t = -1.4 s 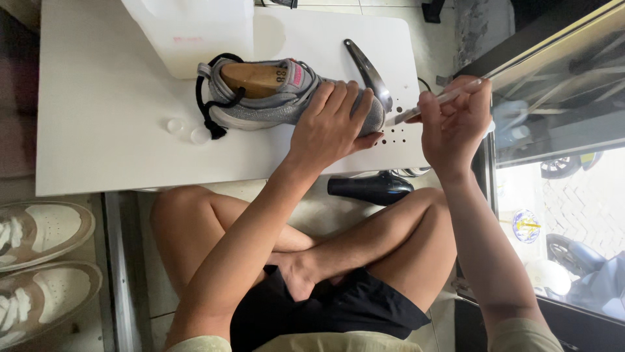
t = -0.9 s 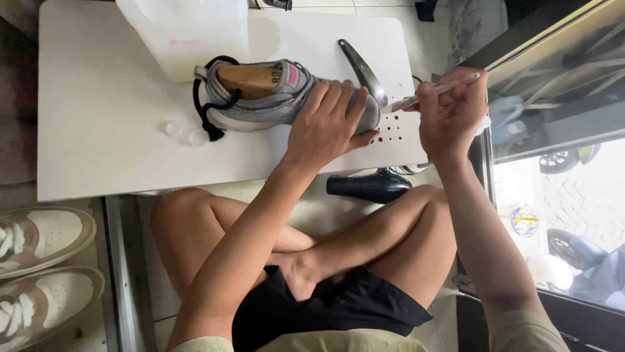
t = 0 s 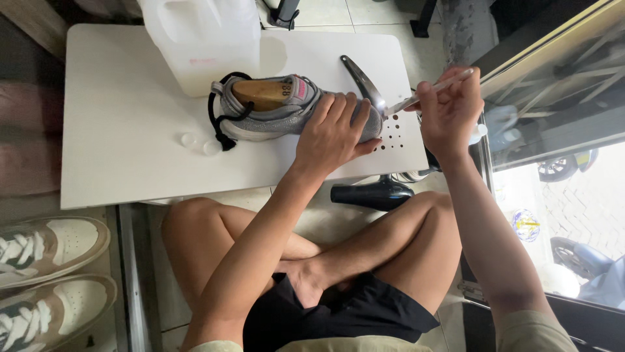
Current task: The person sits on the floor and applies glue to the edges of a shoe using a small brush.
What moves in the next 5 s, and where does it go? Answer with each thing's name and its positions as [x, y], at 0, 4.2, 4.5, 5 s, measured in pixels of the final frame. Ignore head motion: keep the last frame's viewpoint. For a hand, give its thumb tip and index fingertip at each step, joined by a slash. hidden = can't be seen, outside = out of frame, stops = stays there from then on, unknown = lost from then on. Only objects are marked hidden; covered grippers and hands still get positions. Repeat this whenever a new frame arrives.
right hand: [427, 88]/[442, 91] outside/[360, 2] unknown

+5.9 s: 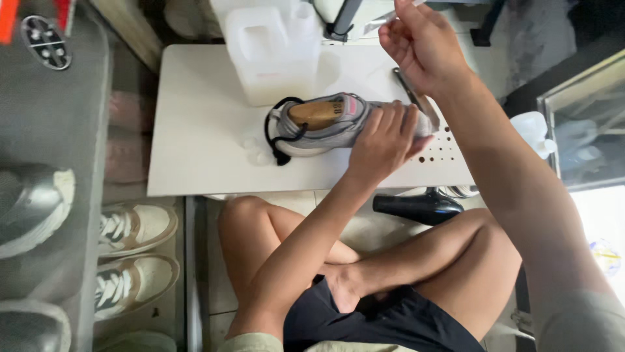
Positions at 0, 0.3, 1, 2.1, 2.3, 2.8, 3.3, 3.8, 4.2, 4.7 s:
small glue brush: [393, 16] [463, 97] [449, 121] [472, 106] [470, 99] [473, 91] [457, 110] [494, 98] [481, 100] [478, 111]
left hand: [436, 140]/[410, 112] [429, 132]/[411, 110] stops
right hand: [402, 5]/[404, 24] [474, 93]/[470, 87] [462, 116]/[465, 108] [479, 102]/[496, 90] [478, 95]/[495, 83] [484, 80]/[495, 81] [464, 97]/[469, 108] [507, 90]/[497, 92] [483, 103]/[484, 98] [481, 111]/[477, 115]

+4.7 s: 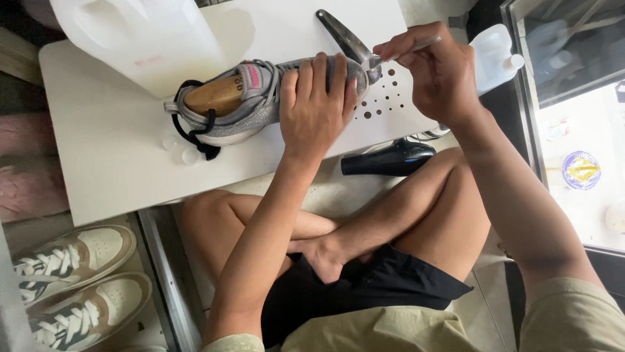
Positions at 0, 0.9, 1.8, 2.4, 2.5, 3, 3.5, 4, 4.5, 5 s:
small glue brush: [403, 51] [423, 44] [417, 42] [426, 52] [424, 54] [410, 87] [383, 66] [382, 49] [374, 32] hidden
right hand: [406, 50]/[402, 56] [436, 27]/[440, 26] [429, 31]/[437, 33] [430, 44]/[438, 51] [426, 47]/[437, 53] [405, 86]/[415, 88] [365, 121]/[364, 63] [364, 97]/[356, 70] [357, 65]/[350, 58] unknown

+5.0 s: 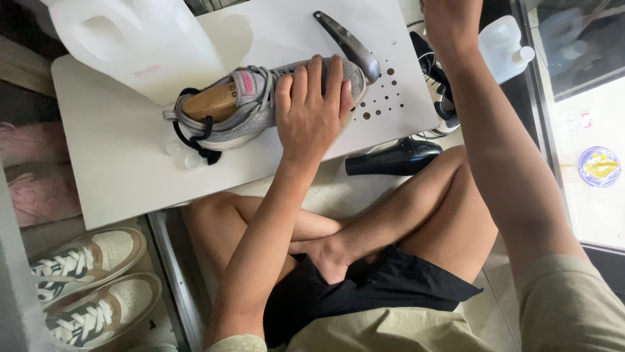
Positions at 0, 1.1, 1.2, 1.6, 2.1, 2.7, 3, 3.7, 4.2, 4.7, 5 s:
gray knit sneaker with wooden last: [264, 100] [282, 95] [288, 91] [297, 108] [329, 94] [320, 57] [301, 51] [299, 61] [299, 64] [296, 64] [295, 67]
small glue brush: hidden outside outside outside outside [414, 18] [365, 151] [350, 161] [353, 162] [379, 144] [394, 140]
left hand: [347, 86]/[334, 64] [285, 132]/[224, 38] [285, 137]/[241, 41] [275, 141]/[280, 87] [280, 80]/[334, 62] [303, 79]/[304, 30] [306, 122]/[322, 84] [333, 144]/[332, 94] [334, 144]/[332, 93] [333, 145]/[328, 94] [334, 147]/[328, 97]

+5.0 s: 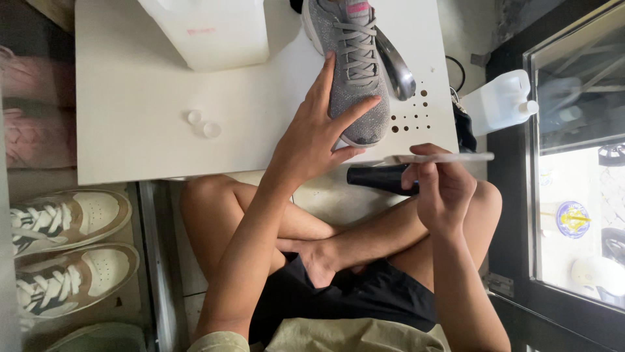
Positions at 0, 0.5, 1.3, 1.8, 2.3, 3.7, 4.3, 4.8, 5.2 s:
small glue brush: [435, 158] [411, 129] [429, 138] [437, 118] [457, 97] [442, 78] [431, 65] outside outside
left hand: [365, 154]/[379, 103] [363, 150]/[378, 103] [363, 148]/[380, 102] [364, 150]/[380, 102] [359, 163]/[368, 127] outside outside outside outside
right hand: [424, 165]/[412, 162] [397, 139]/[397, 136] [414, 158]/[414, 153] [399, 135]/[424, 127] [499, 95]/[464, 83] [464, 94]/[427, 110] [450, 82]/[416, 96] outside outside

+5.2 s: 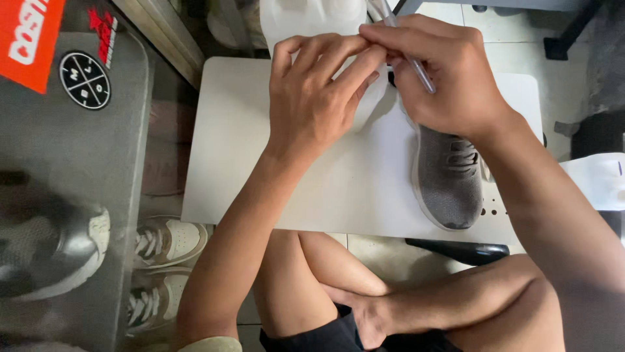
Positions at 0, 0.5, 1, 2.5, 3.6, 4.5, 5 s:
gray knit sneaker with wooden last: [446, 166] [446, 166] [446, 166] [446, 166] [446, 166] [447, 148] [448, 140]
small glue brush: [407, 51] [397, 40] [394, 12] hidden [606, 110] [520, 127] [533, 113]
large translucent plastic jug with red mark: [352, 93] [352, 93] [345, 92] [334, 97] [306, 84] [274, 89] [274, 89]
left hand: [369, 63]/[383, 56] [361, 60]/[384, 50] [366, 87]/[348, 27] [293, 63]/[321, 56] [307, 34]/[298, 46] [427, 86]/[440, 56] [418, 86]/[432, 63]
right hand: [410, 65]/[366, 36] [413, 74]/[374, 30] [372, 57]/[372, 56] unknown

